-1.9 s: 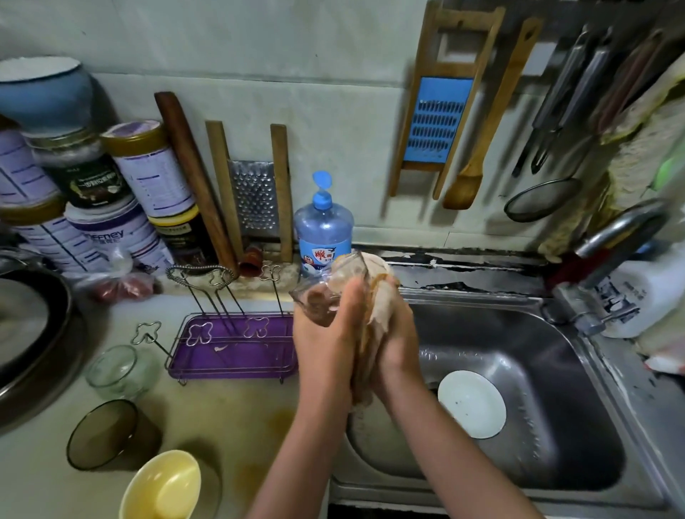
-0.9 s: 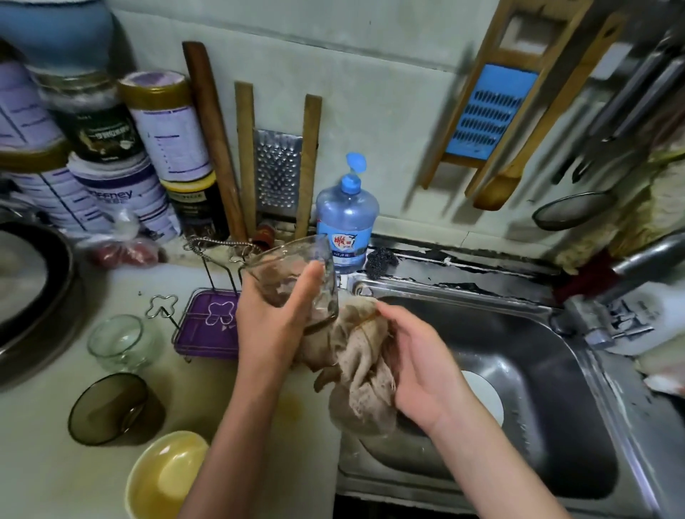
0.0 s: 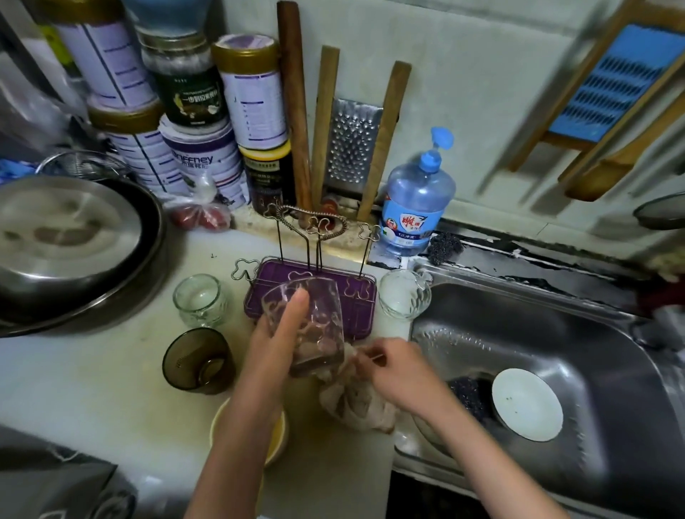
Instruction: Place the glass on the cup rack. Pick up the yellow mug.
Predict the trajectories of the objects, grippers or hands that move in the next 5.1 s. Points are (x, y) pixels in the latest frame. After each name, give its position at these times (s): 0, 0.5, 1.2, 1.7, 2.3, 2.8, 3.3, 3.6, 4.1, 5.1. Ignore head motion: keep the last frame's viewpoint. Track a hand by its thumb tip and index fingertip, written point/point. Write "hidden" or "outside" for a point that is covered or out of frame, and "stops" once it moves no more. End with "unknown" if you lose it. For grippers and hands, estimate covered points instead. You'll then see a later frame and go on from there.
clear textured drinking glass: (307, 325) (351, 330) (357, 301) stops
beige rag with orange trim: (355, 394) (354, 393) (354, 393) (354, 393) (354, 393) (330, 388) (325, 405) (335, 410) (413, 425) outside
yellow mug with cartoon dog: (268, 433) (268, 433) (268, 433) (268, 433) (268, 433) (268, 433) (268, 433) (248, 430) (261, 427) (659, 370)
left hand: (307, 299)/(315, 299) (313, 297)/(373, 317) (339, 287)/(332, 296) (337, 286)/(345, 300) (324, 338)/(316, 320) (233, 401)/(225, 390) (246, 442)/(222, 459) (264, 452)/(267, 497) (254, 442)/(274, 459) (675, 377)/(668, 415)
right hand: (352, 348)/(348, 355) (345, 381)/(365, 279) (358, 287)/(356, 309) (365, 296)/(368, 314) (370, 359)/(363, 363) (326, 382)/(337, 345) (317, 389)/(338, 390) (329, 366)/(370, 391) (409, 398)/(381, 393) outside

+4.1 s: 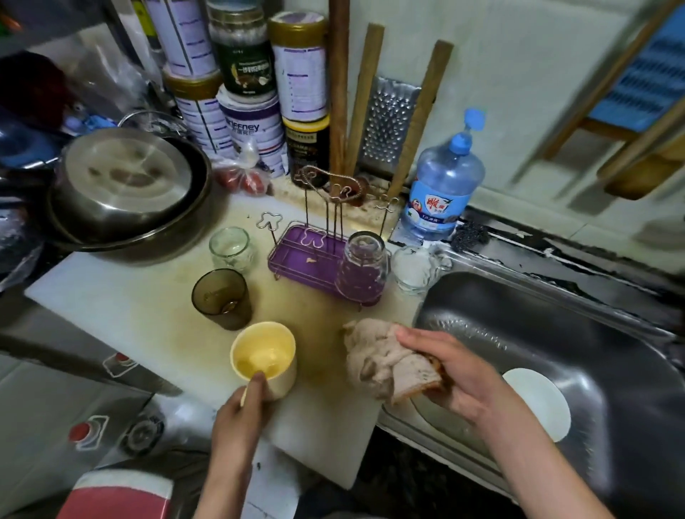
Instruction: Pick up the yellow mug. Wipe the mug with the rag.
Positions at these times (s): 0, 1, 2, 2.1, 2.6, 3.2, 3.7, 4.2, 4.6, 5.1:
beige rag with orange trim: (385, 361) outside (674, 447) (660, 440) (671, 391) outside outside outside outside outside
yellow mug with cartoon dog: (264, 360) outside (627, 354) (621, 349) (630, 319) (667, 200) (658, 187) (677, 199) outside outside
left hand: (256, 368)/(271, 387) (653, 356)/(647, 399) (563, 312)/(562, 339) (559, 309)/(557, 333) (574, 287)/(564, 317) outside/(613, 243) (659, 188)/(632, 223) outside/(647, 235) outside outside
right hand: (386, 338)/(370, 342) outside outside/(600, 334) (677, 304)/(597, 335) (668, 296)/(628, 291) outside (637, 238)/(669, 188) outside outside outside

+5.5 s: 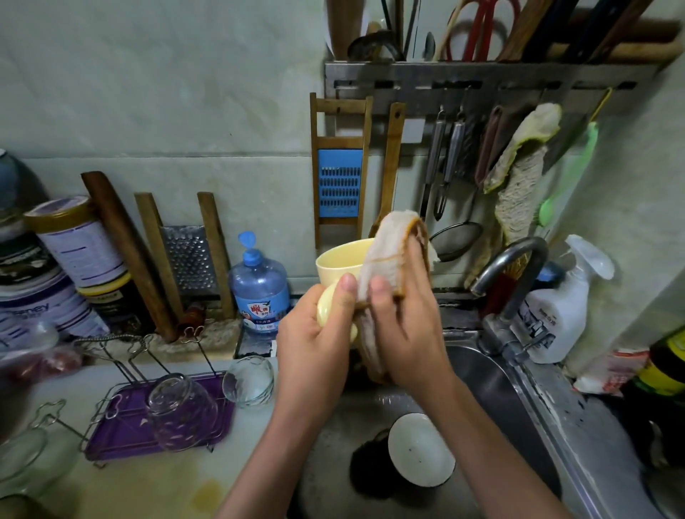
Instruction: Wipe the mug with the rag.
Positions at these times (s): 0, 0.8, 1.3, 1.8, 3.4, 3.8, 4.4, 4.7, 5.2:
beige rag with orange trim: (390, 265) (403, 276) (375, 302) (362, 366) (376, 369) (388, 280) (412, 334) (392, 364) (416, 318)
yellow mug with cartoon dog: (346, 276) (359, 301) (340, 281) (350, 295) (360, 299) (349, 280) (362, 310) (373, 306) (363, 309)
left hand: (350, 277)/(357, 310) (337, 282)/(335, 324) (329, 268)/(321, 317) (307, 269)/(307, 308) (314, 267)/(309, 313) (345, 276)/(346, 318) (316, 266)/(305, 310) (332, 266)/(302, 270) (391, 305)/(352, 279)
right hand: (373, 274)/(382, 231) (397, 233)/(361, 258) (334, 317)/(343, 311) (397, 243)/(359, 261) (414, 253)/(370, 266) (376, 261)/(360, 255) (400, 281)/(369, 286) (429, 266)/(384, 276) (417, 265)/(386, 281)

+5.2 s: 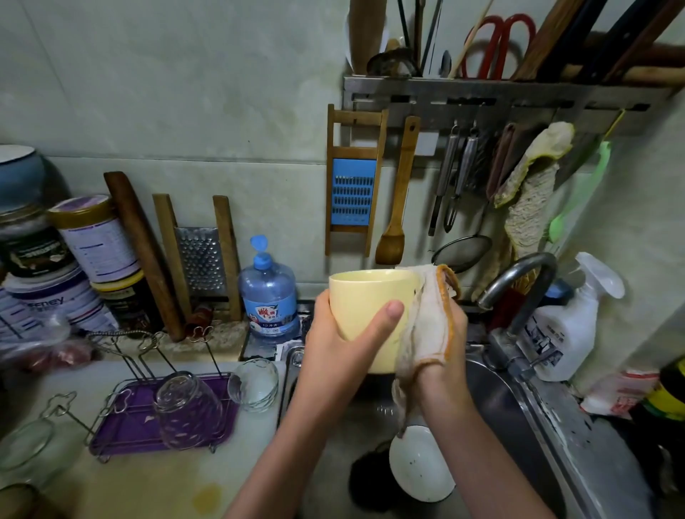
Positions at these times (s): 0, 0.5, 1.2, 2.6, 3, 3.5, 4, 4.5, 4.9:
beige rag with orange trim: (426, 326) (390, 305) (389, 301) (410, 352) (384, 360) (394, 341) (415, 325) (417, 284) (428, 286)
yellow mug with cartoon dog: (374, 316) (349, 297) (343, 294) (355, 285) (339, 273) (342, 278) (347, 281) (363, 295) (367, 319)
left hand: (404, 312)/(363, 286) (377, 291)/(356, 286) (362, 291)/(352, 286) (380, 286)/(334, 253) (362, 273)/(320, 244) (366, 285)/(325, 253) (367, 284)/(329, 250) (378, 290)/(353, 257) (361, 307)/(384, 278)
right hand: (428, 275)/(397, 289) (378, 306)/(352, 325) (360, 301)/(347, 306) (446, 280)/(391, 292) (417, 294)/(366, 273) (405, 277)/(356, 268) (435, 296)/(428, 303) (418, 230)/(375, 251) (404, 262)/(375, 265)

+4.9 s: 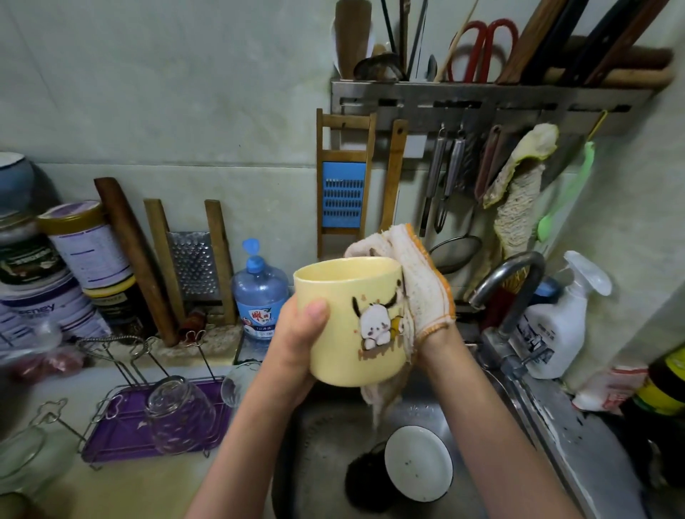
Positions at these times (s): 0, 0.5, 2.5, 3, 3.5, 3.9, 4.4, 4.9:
beige rag with orange trim: (415, 287) (429, 295) (390, 346) (422, 309) (361, 287) (374, 289) (348, 290) (401, 303)
yellow mug with cartoon dog: (352, 320) (371, 312) (344, 301) (346, 304) (342, 315) (352, 314) (347, 308) (342, 300)
left hand: (344, 308)/(371, 280) (342, 279)/(366, 284) (369, 312)/(334, 282) (381, 343)/(319, 261) (379, 338)/(338, 268) (383, 351)/(339, 270) (372, 323)/(342, 274) (385, 340)/(327, 259)
right hand: (391, 264)/(363, 266) (426, 234)/(404, 268) (392, 302)/(343, 286) (428, 281)/(390, 292) (355, 287)/(338, 239) (367, 261)/(332, 255) (339, 294)/(322, 248) (404, 273)/(378, 275)

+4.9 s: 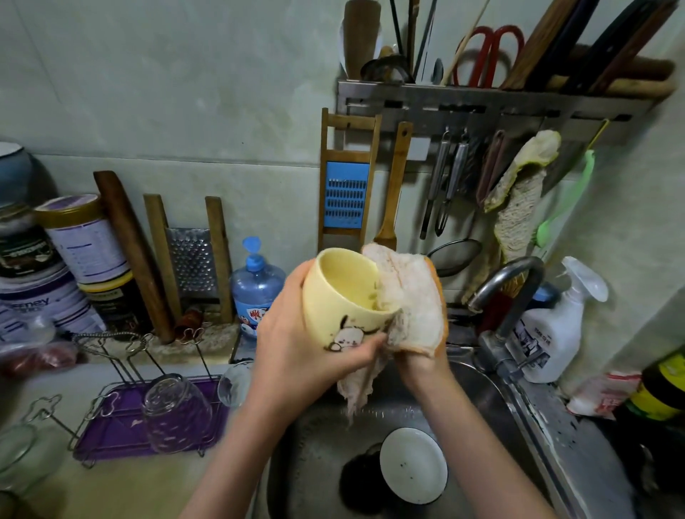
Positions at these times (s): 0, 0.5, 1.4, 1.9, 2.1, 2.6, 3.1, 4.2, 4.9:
beige rag with orange trim: (405, 305) (393, 314) (434, 346) (345, 383) (329, 381) (345, 338) (341, 317) (330, 316) (345, 344)
yellow mug with cartoon dog: (347, 301) (344, 286) (342, 309) (321, 339) (313, 336) (311, 315) (316, 299) (310, 332) (315, 330)
left hand: (389, 341)/(332, 259) (378, 293)/(339, 276) (377, 354)/(322, 272) (348, 390)/(334, 305) (331, 375)/(330, 313) (301, 324)/(302, 279) (319, 290)/(319, 285) (304, 301)/(334, 306) (307, 297)/(327, 310)
right hand: (408, 275)/(383, 276) (396, 281)/(356, 264) (437, 300)/(399, 278) (326, 374)/(324, 381) (311, 361)/(303, 347) (341, 299)/(329, 305) (339, 297)/(332, 306) (314, 318)/(340, 343) (307, 371)/(309, 367)

